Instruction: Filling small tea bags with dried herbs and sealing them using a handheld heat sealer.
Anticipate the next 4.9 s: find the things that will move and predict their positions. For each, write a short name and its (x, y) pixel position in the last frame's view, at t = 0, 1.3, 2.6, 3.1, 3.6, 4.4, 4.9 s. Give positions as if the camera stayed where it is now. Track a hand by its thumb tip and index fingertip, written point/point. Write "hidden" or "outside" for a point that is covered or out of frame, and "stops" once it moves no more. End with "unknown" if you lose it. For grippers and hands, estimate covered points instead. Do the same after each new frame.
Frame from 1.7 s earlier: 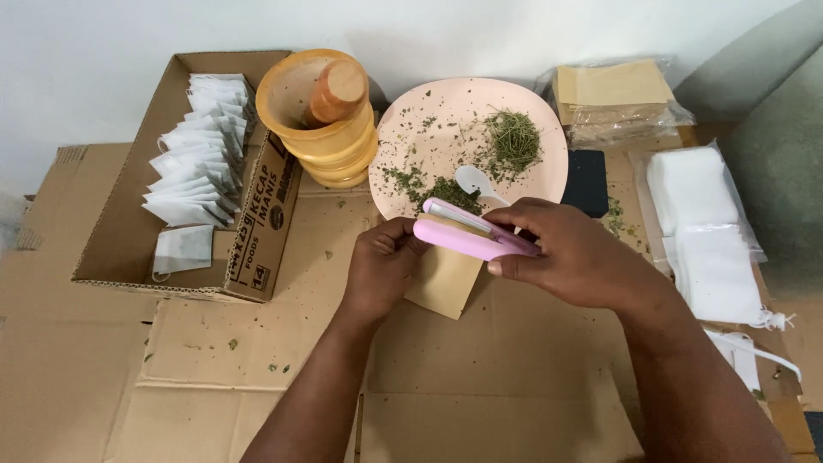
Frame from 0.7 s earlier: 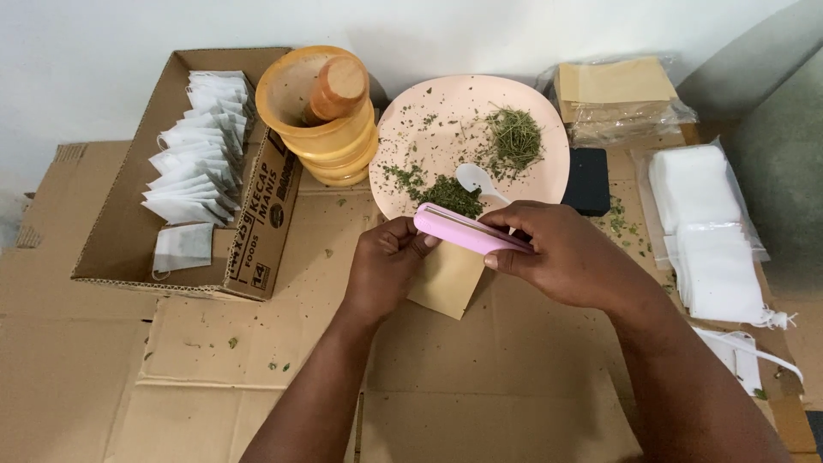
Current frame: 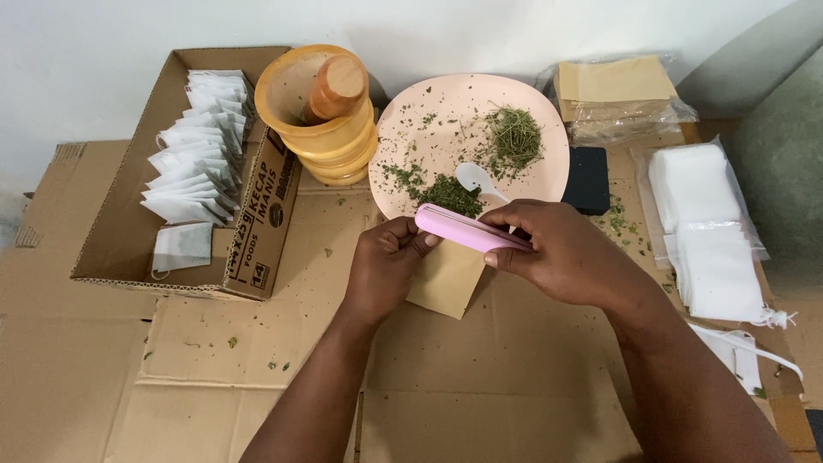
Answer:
brown paper pouch: (447, 273) (444, 276) (441, 280) (442, 281) (451, 289) (457, 270) (458, 269)
left hand: (440, 228)/(441, 230) (439, 228)/(439, 216) (434, 229)/(438, 219) (437, 232)/(440, 220) (447, 241)/(450, 224) (465, 256)/(462, 239) (464, 257)/(460, 243)
right hand: (489, 247)/(482, 222) (489, 249)/(481, 226) (487, 254)/(480, 230) (479, 254)/(474, 230) (471, 250)/(468, 237) (466, 239)/(471, 211) (469, 236)/(474, 210)

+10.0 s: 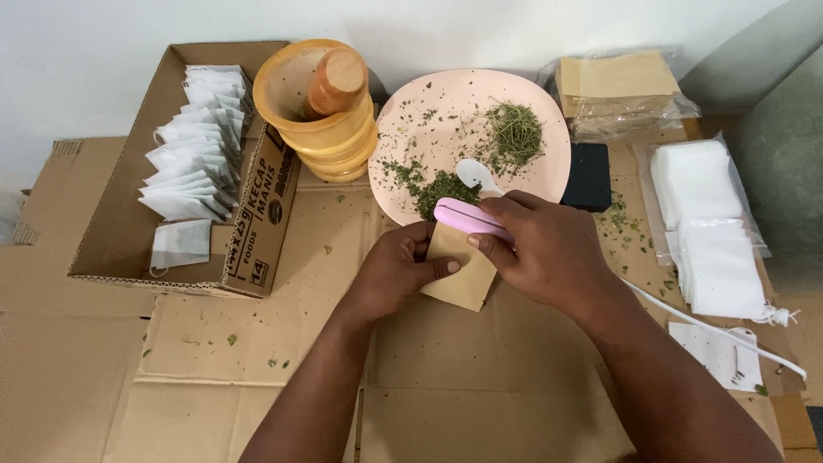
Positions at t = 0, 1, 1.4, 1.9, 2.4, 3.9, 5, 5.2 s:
pink heat sealer: (496, 226) (626, 173) (609, 175) (631, 201) stops
brown paper pouch: (462, 261) (465, 254) (465, 255) (464, 255) (470, 239) (421, 196) (246, 92) (250, 93)
left hand: (468, 263)/(466, 239) (458, 258)/(457, 243) (458, 258)/(457, 239) (463, 257)/(458, 236) (457, 255)/(451, 229) (398, 218)/(389, 200) (228, 122)/(228, 103) (235, 123)/(240, 111)
right hand: (474, 228)/(482, 202) (613, 166)/(635, 154) (573, 168)/(591, 140) (497, 220)/(486, 219) (508, 210)/(499, 219) (489, 208)/(486, 195) (397, 293)/(394, 277) (395, 297)/(394, 279)

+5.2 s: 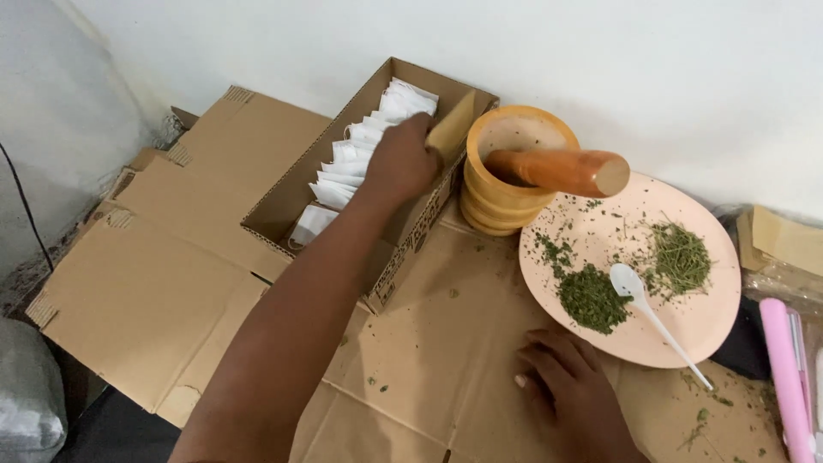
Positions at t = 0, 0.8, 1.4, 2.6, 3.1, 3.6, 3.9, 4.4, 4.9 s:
brown paper pouch: (451, 129) (447, 148) (447, 150) (458, 133) stops
left hand: (427, 151)/(431, 139) (428, 171)/(456, 158) (434, 167)/(458, 145) (455, 159)/(469, 137) (452, 158)/(468, 139) (442, 161)/(464, 136) (445, 160)/(461, 140) (452, 160)/(463, 135) (439, 163)/(452, 138)

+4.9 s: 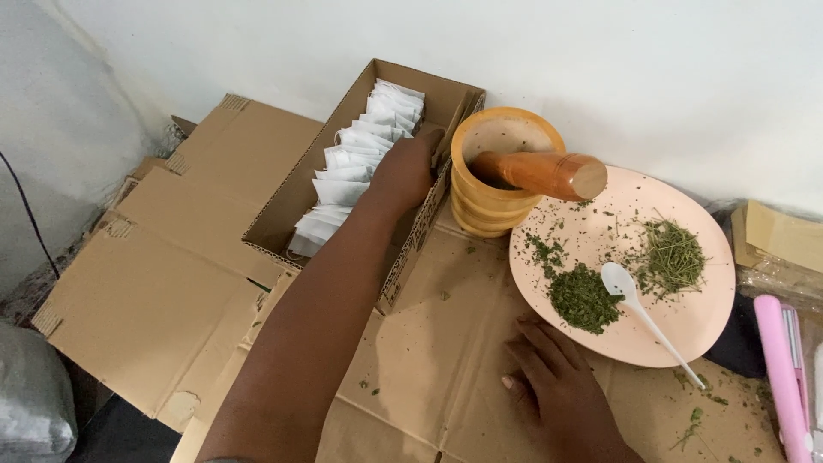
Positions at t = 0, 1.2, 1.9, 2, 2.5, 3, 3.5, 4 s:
white filled tea bag: (309, 240) (324, 249) (329, 250) (327, 250) (288, 233) (404, 254) (544, 326) (573, 348)
left hand: (431, 168)/(444, 144) (298, 251)/(301, 250) (306, 242)/(313, 239) (305, 257)/(314, 234) (251, 222)/(303, 194) (365, 246)/(403, 208) (541, 312)/(551, 280) (534, 330)/(563, 307)
right hand: (506, 376)/(509, 347) (507, 379)/(508, 347) (509, 379)/(510, 348) (510, 378)/(510, 349) (509, 382)/(509, 351) (512, 384)/(511, 355) (582, 357)/(593, 321) (602, 349)/(595, 333)

